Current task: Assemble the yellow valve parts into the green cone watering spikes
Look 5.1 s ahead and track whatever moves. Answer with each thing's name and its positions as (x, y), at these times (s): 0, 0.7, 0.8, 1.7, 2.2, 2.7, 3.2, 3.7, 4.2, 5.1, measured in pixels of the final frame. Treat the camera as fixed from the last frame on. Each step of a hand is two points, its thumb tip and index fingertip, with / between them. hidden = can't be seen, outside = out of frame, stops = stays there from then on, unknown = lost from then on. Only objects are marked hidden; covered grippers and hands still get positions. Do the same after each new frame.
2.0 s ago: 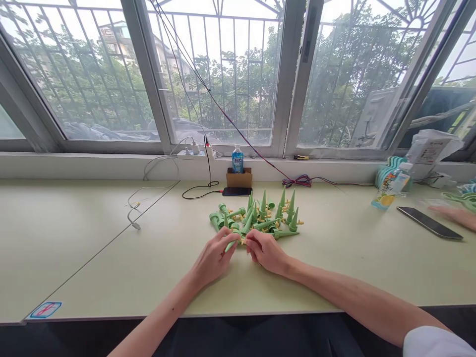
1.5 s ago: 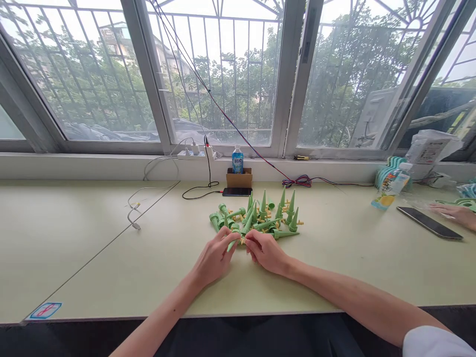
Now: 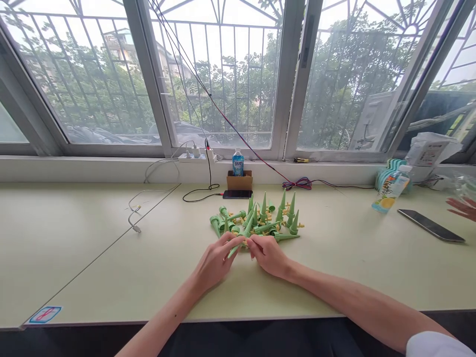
left hand: (237, 248)/(247, 241) (232, 241)/(229, 259) (234, 242)/(226, 259) (242, 256)/(245, 235) (237, 247)/(236, 242) (232, 245)/(224, 263) (237, 247)/(240, 248) (238, 248)/(242, 247) (235, 244)/(235, 267) (236, 244)/(236, 266)

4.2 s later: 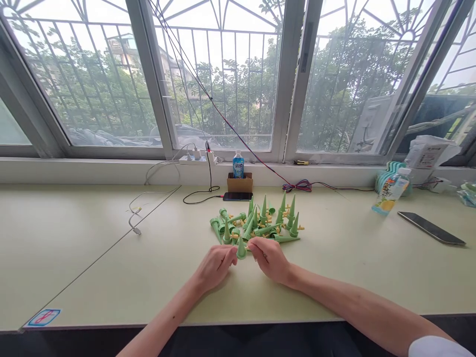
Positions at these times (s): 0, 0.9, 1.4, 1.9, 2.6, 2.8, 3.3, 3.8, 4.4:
left hand: (236, 246)/(235, 270) (236, 246)/(236, 269) (237, 246)/(228, 267) (238, 249)/(227, 261) (242, 256)/(235, 254) (241, 255)/(236, 251) (239, 256)/(237, 247) stops

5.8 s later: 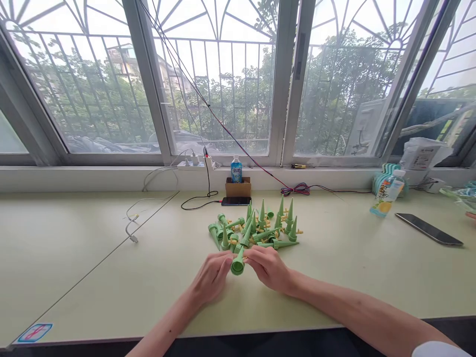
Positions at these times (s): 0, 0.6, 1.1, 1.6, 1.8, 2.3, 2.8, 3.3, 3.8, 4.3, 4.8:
green cone watering spike: (239, 262) (240, 254) stops
left hand: (231, 257)/(229, 277) (237, 259)/(240, 246) (237, 263)/(239, 244) (242, 264)/(235, 267) stops
right hand: (248, 259)/(244, 263) (249, 256)/(249, 264) (249, 254)/(258, 264) stops

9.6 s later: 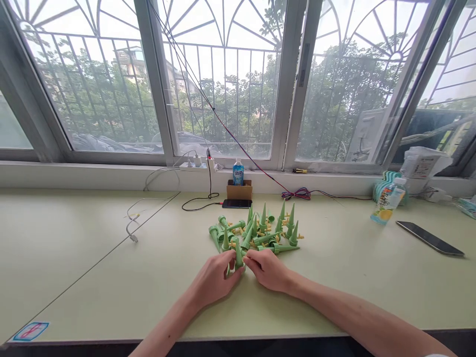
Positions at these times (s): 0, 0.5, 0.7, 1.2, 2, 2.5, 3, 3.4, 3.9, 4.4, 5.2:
left hand: (239, 268)/(230, 273) (239, 268)/(232, 272) (239, 268)/(232, 272) (240, 267)/(231, 272) (240, 268)/(231, 273) (240, 267)/(231, 272) (241, 268)/(241, 267) (240, 265)/(242, 267) (240, 266)/(243, 267) (241, 267)/(243, 267) (236, 259)/(232, 277)
right hand: (246, 260)/(256, 268) (246, 260)/(255, 270) (246, 260)/(255, 269) (246, 260)/(256, 269) (246, 260)/(257, 268) (246, 261)/(256, 268) (247, 259)/(256, 268) (246, 259)/(255, 269) (245, 259)/(254, 269) (246, 256)/(251, 271) (251, 251)/(260, 264)

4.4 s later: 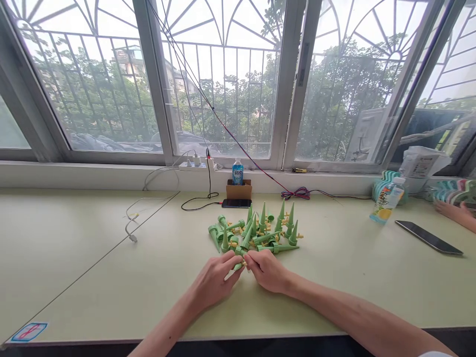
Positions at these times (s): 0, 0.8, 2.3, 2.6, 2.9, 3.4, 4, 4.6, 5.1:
left hand: (241, 267)/(243, 267) (235, 258)/(231, 277) (240, 261)/(234, 272) (240, 262)/(231, 274) (240, 262)/(232, 273) (240, 263)/(233, 273) (241, 267)/(237, 269) (239, 268)/(246, 247) (240, 268)/(248, 247)
right hand: (245, 256)/(251, 271) (250, 251)/(259, 264) (249, 254)/(259, 263) (248, 255)/(258, 263) (249, 253)/(259, 264) (249, 254)/(259, 264) (249, 254)/(260, 263) (252, 255)/(259, 267) (252, 254)/(258, 267)

